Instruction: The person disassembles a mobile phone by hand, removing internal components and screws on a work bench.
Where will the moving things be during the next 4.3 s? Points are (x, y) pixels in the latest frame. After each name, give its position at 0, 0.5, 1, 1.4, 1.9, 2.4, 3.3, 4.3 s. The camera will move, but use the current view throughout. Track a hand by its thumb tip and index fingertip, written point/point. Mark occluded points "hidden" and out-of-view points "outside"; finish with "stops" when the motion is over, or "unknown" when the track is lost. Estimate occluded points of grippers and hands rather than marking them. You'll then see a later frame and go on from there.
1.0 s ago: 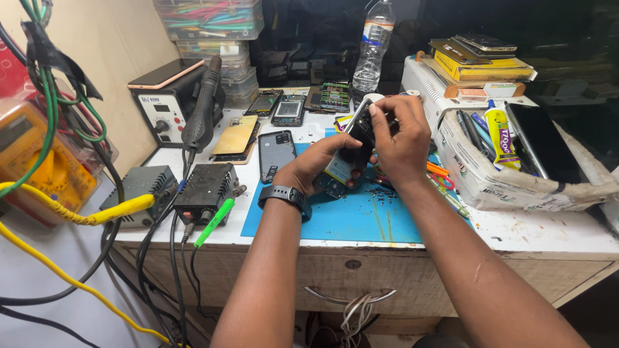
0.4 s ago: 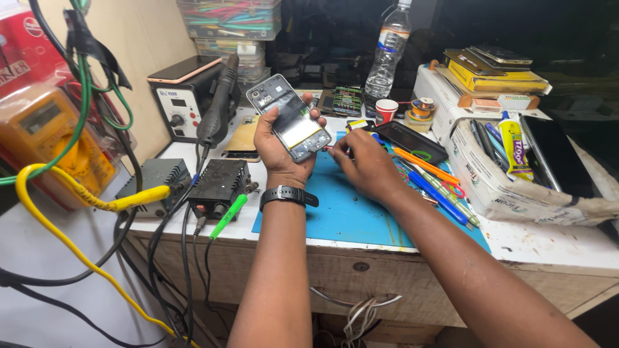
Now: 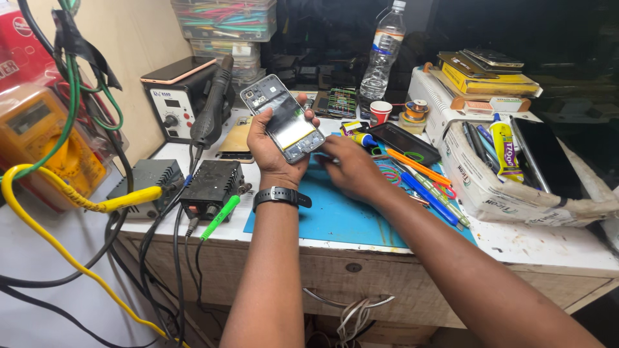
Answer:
opened smartphone without back cover: (282, 119) (279, 119) (277, 119) (276, 120) (274, 119) (273, 121) (279, 120) (299, 126)
left hand: (268, 110)/(285, 91) (264, 110)/(280, 91) (262, 112)/(275, 87) (262, 113)/(272, 88) (261, 113)/(274, 94) (260, 114)/(275, 96) (265, 114)/(285, 96) (267, 103)/(309, 107)
right hand: (317, 159)/(313, 146) (354, 201)/(359, 193) (309, 160)/(308, 148) (311, 178)/(311, 170) (312, 173)/(312, 166) (313, 163)/(314, 158) (317, 143)/(317, 135) (356, 128)/(355, 125)

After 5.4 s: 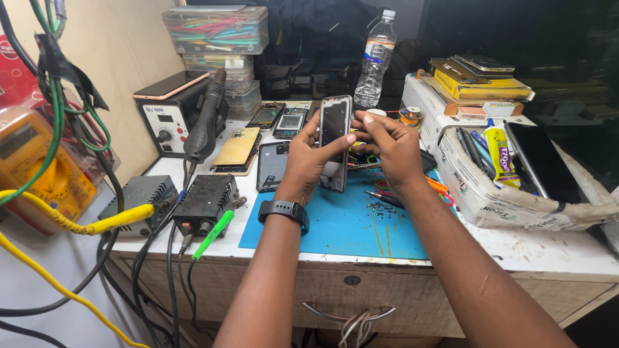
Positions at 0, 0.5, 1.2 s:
opened smartphone without back cover: (335, 142) (336, 143) (366, 116)
left hand: (352, 141)/(338, 111) (351, 141)/(337, 113) (322, 119)/(345, 148)
right hand: (370, 118)/(358, 114) (362, 122)/(351, 128) (367, 119)/(379, 117)

